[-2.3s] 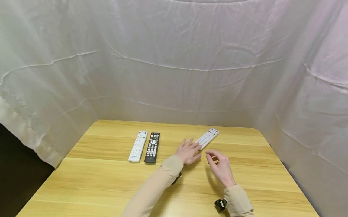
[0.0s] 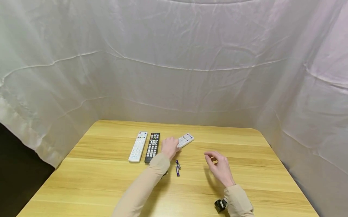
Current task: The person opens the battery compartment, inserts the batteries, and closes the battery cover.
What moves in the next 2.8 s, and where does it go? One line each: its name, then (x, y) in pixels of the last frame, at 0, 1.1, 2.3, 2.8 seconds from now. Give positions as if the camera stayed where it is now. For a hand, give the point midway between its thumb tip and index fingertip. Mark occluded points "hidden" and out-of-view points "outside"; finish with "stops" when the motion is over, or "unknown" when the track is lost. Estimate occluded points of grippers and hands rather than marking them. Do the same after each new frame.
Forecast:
white remote control: (181, 143) (179, 136) (167, 137) hidden
left hand: (180, 147) (177, 139) (168, 135) unknown

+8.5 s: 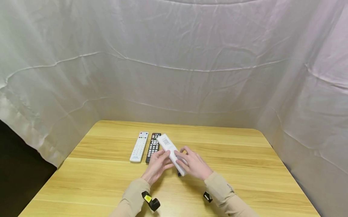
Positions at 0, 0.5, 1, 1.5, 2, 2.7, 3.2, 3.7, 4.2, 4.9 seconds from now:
white battery cover: (181, 166) (180, 165) (180, 162) (182, 162) (182, 162) (182, 162) (182, 162) (181, 162) (182, 161) (187, 157)
right hand: (176, 156) (177, 158) (177, 159) (177, 161) (177, 162) (178, 162) (178, 162) (179, 161) (179, 160) (185, 158)

